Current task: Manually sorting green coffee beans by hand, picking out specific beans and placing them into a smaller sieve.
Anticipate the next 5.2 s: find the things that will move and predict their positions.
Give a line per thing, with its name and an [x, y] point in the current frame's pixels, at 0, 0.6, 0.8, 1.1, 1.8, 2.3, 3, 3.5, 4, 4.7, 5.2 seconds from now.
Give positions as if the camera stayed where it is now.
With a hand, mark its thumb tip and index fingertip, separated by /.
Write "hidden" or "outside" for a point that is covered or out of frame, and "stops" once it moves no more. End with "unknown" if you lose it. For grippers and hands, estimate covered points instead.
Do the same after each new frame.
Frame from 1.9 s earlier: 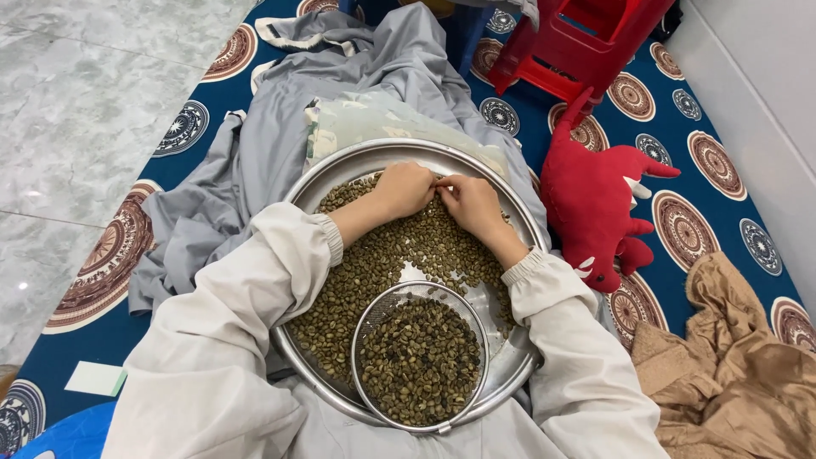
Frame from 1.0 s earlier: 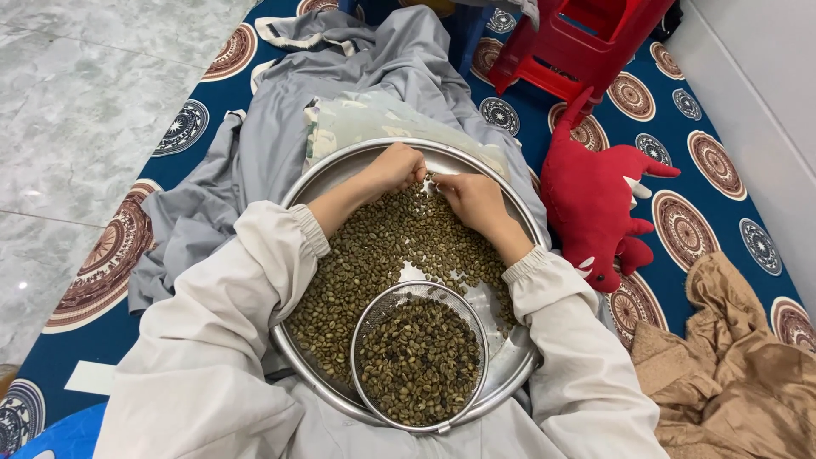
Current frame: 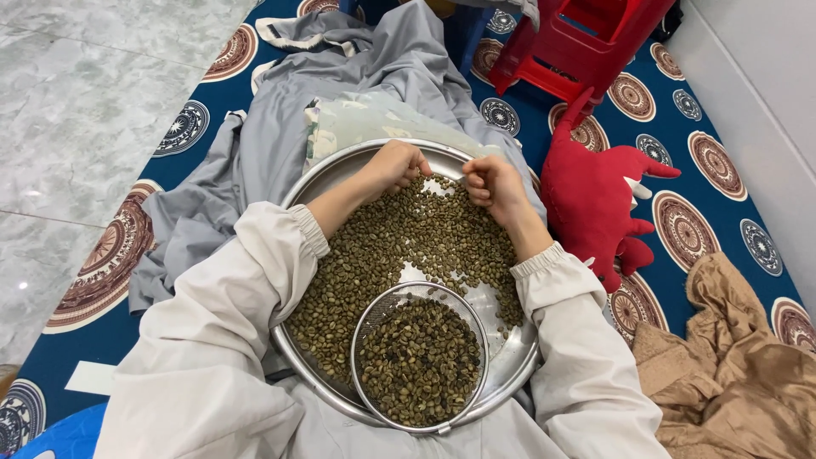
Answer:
left hand: [416, 163]/[427, 173] [413, 164]/[422, 174] [415, 163]/[423, 173] [423, 190]/[430, 190] [429, 193]/[427, 188] [424, 161]/[415, 164] [418, 155]/[417, 160] [417, 153]/[416, 159] [417, 156]/[417, 160] stops
right hand: [478, 162]/[466, 166] [446, 190]/[444, 187] [445, 189]/[445, 187] [445, 188]/[443, 184] [445, 187]/[449, 185] [483, 162]/[471, 161] [449, 185]/[453, 185] [451, 185]/[455, 184] [482, 165]/[474, 163] [448, 183]/[446, 182] [464, 161]/[461, 166]

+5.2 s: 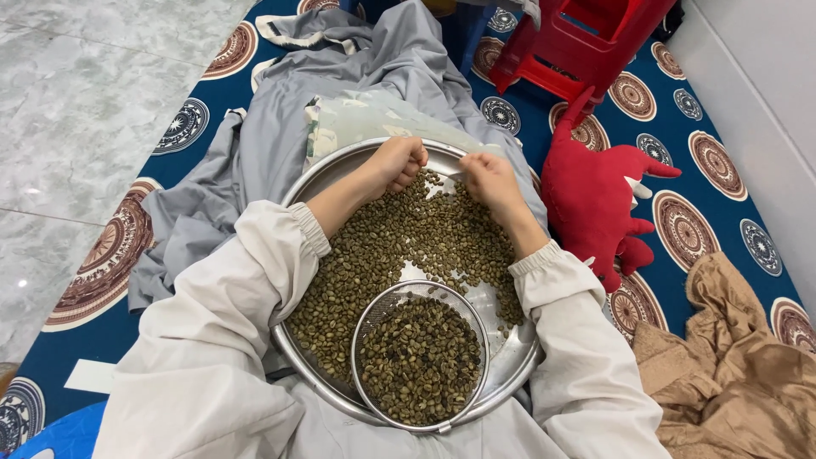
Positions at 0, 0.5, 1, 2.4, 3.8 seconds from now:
left hand: [419, 155]/[423, 162] [420, 188]/[423, 188] [410, 188]/[413, 189] [409, 156]/[400, 154] [406, 191]/[403, 193]
right hand: [465, 160]/[461, 164] [460, 175]/[452, 174] [438, 193]/[430, 188] [443, 177]/[439, 174] [436, 191]/[431, 188]

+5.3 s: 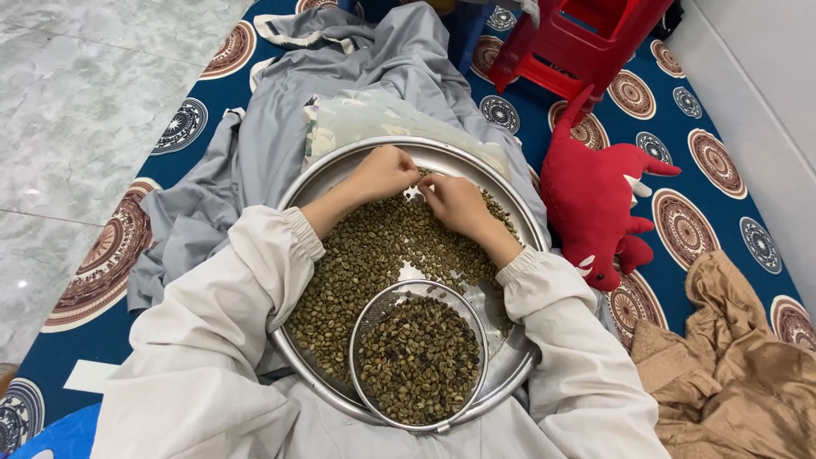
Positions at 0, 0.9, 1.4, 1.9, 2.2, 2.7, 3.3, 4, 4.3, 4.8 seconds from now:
left hand: [412, 178]/[415, 182] [405, 190]/[404, 191] [413, 169]/[411, 171] [405, 150]/[389, 156] [412, 150]/[399, 162] [404, 150]/[394, 160] [426, 163]/[407, 182] [453, 304]/[472, 310] [421, 160]/[425, 157] [405, 176]/[404, 173]
right hand: [424, 191]/[421, 186] [426, 194]/[422, 187] [424, 190]/[417, 185] [425, 174]/[427, 182] [420, 191]/[415, 185] [418, 187]/[420, 189] [434, 403]/[408, 376] [426, 196]/[423, 197] [418, 185]/[424, 183] [431, 181]/[423, 180]

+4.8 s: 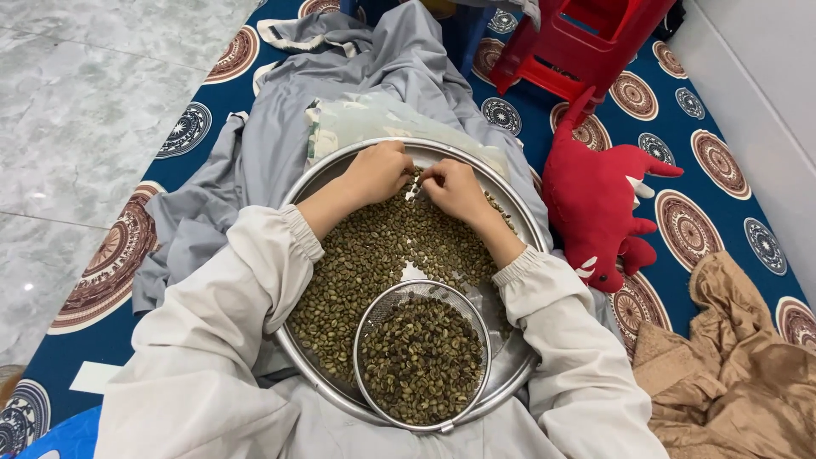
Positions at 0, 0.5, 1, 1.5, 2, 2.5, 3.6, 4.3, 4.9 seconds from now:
left hand: [404, 177]/[403, 174] [405, 181]/[406, 178] [400, 180]/[401, 178] [408, 153]/[416, 159] [408, 173]/[406, 176] [401, 183]/[403, 182] [406, 187]/[399, 182] [396, 149]/[399, 149] [401, 170]/[415, 170]
right hand: [430, 181]/[422, 181] [423, 193]/[422, 191] [430, 179]/[426, 178] [429, 183]/[421, 176] [424, 189]/[422, 185] [451, 159]/[443, 160] [421, 194]/[418, 185] [453, 168]/[444, 167] [438, 181]/[422, 168]

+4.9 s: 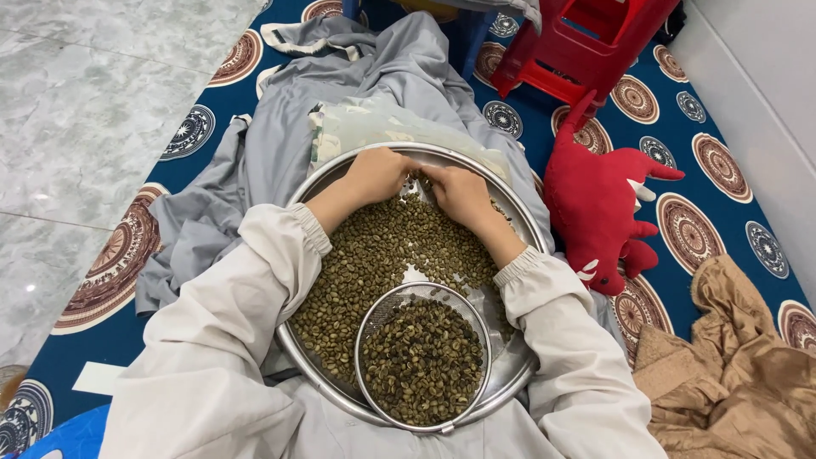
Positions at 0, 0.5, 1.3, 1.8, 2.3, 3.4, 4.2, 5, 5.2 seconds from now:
left hand: [401, 170]/[415, 171] [398, 180]/[399, 177] [401, 155]/[401, 160] [399, 180]/[399, 181] [407, 152]/[406, 157] [407, 182]/[409, 181] [396, 138]/[396, 141] [436, 328]/[450, 365] [437, 292]/[455, 308]
right hand: [438, 181]/[422, 169] [432, 184]/[418, 175] [435, 189]/[434, 185] [437, 182]/[434, 180] [440, 171]/[434, 165] [451, 168]/[439, 168] [449, 185]/[441, 196] [426, 196]/[428, 194] [426, 192]/[429, 193]

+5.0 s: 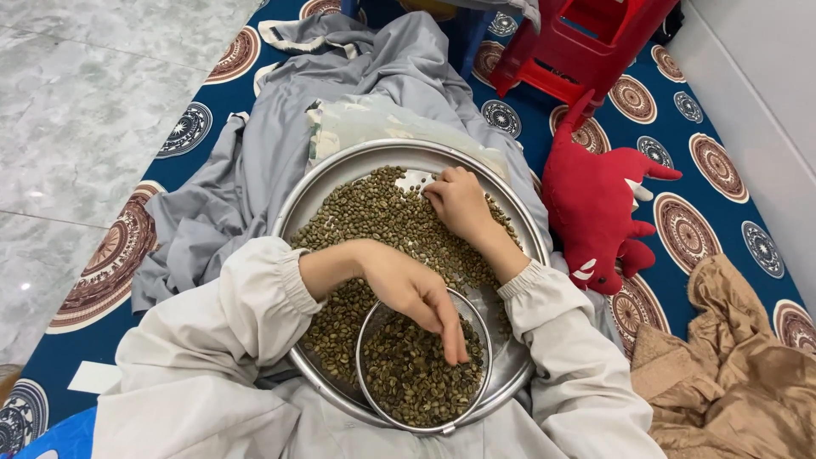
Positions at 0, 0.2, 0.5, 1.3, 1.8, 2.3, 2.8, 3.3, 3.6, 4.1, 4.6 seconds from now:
pile of green coffee beans: [389, 229] [389, 229] [389, 229] [389, 229] [389, 229] [388, 249] [387, 258] [388, 256] [385, 254] [375, 254] [368, 257]
left hand: [436, 328]/[450, 365] [437, 291]/[455, 308] [433, 189]/[441, 195] [414, 165]/[435, 155] [395, 183]/[443, 155] [406, 174]/[440, 155] [435, 231]/[426, 201] [402, 212]/[402, 193] [374, 215]/[367, 196] [374, 186]/[377, 176] [369, 173]/[380, 157]
right hand: [427, 195]/[429, 192] [427, 190]/[430, 191] [433, 195]/[428, 173] [454, 265]/[441, 263] [470, 195]/[470, 189] [420, 205]/[430, 171] [495, 154]/[483, 147] [486, 170]/[477, 171] [438, 244]/[438, 211] [393, 205]/[415, 175] [372, 189]/[363, 154]

